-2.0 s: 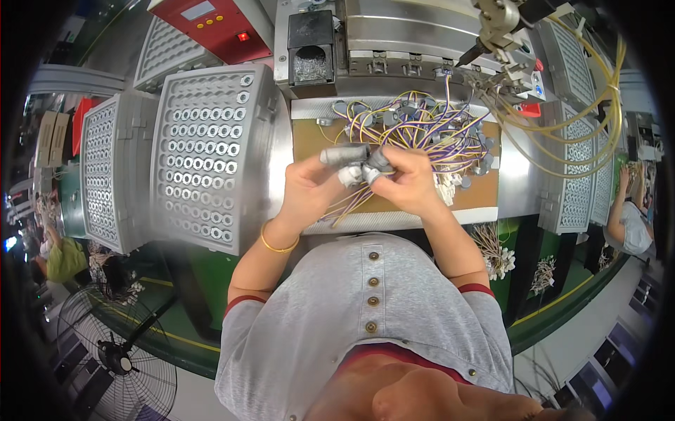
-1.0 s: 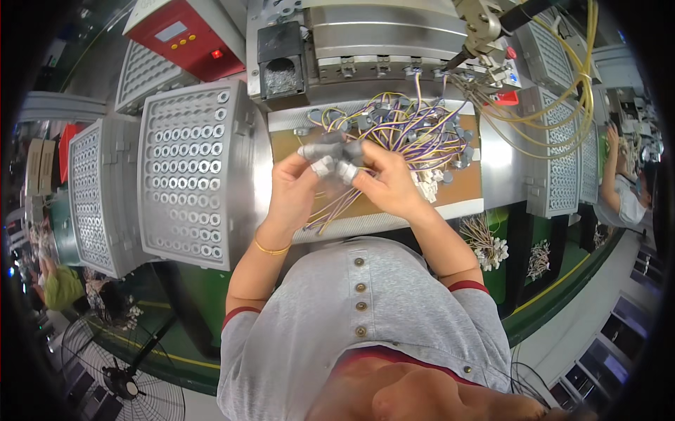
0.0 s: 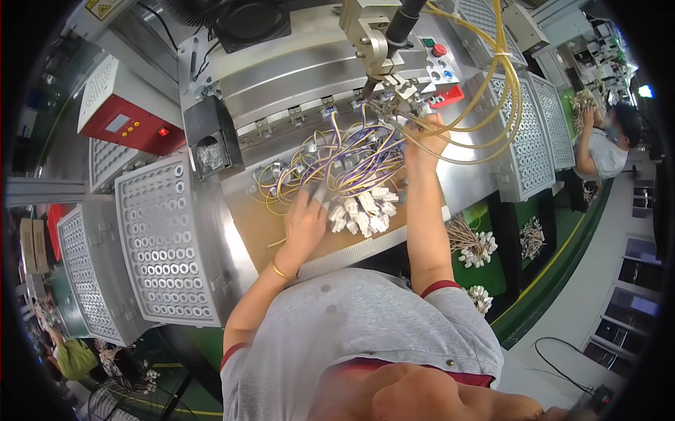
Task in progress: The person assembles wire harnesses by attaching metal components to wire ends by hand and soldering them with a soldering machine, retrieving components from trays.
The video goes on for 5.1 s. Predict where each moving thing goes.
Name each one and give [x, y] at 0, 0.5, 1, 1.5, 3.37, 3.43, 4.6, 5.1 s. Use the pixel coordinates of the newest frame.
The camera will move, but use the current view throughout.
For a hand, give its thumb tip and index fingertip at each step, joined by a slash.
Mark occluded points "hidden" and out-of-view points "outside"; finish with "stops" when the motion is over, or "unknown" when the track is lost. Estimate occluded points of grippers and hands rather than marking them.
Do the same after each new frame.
purple and yellow wire harness with metal end: [413, 114] [404, 127] [406, 111] hidden hidden hidden hidden hidden
purple and yellow wire harness with metal end: hidden hidden hidden [250, 222] [265, 221] [262, 217] [265, 136] [265, 134]
left hand: [321, 208]/[322, 194] [261, 223]/[260, 210] [284, 235]/[287, 225] [242, 232]/[237, 219] [258, 223]/[257, 206] [253, 220]/[255, 205] [291, 240]/[291, 235] [308, 225]/[312, 207]
right hand: [428, 113]/[423, 116] [427, 113]/[429, 117] [434, 112]/[428, 112] [265, 227]/[264, 216] [273, 226]/[277, 218] [273, 224]/[273, 219] [288, 144]/[291, 143] [508, 406]/[498, 420]

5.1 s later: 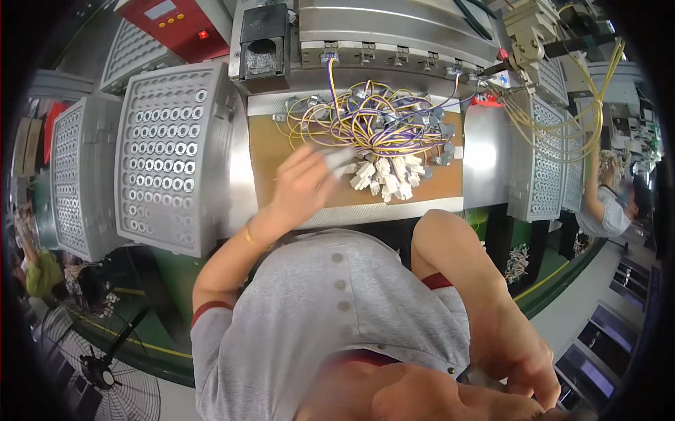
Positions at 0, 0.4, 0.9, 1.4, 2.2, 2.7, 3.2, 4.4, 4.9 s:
purple and yellow wire harness with blue circuit end: hidden hidden [418, 110] [403, 108] [392, 120] [395, 122] [393, 103] [377, 62] [398, 51]
left hand: [336, 169]/[349, 150] [416, 127]/[431, 122] [407, 119]/[419, 98] [399, 116]/[409, 101] [391, 130]/[395, 108] [394, 130]/[404, 105] [398, 119]/[397, 84] [376, 76]/[371, 47] [391, 66]/[392, 46]
right hand: [510, 403]/[497, 418] [522, 394]/[514, 409] [515, 380]/[534, 396] [504, 382]/[524, 400] [460, 217]/[437, 204] [418, 167]/[404, 167] [475, 146]/[459, 144] [493, 73]/[503, 74] [494, 74]/[503, 75]

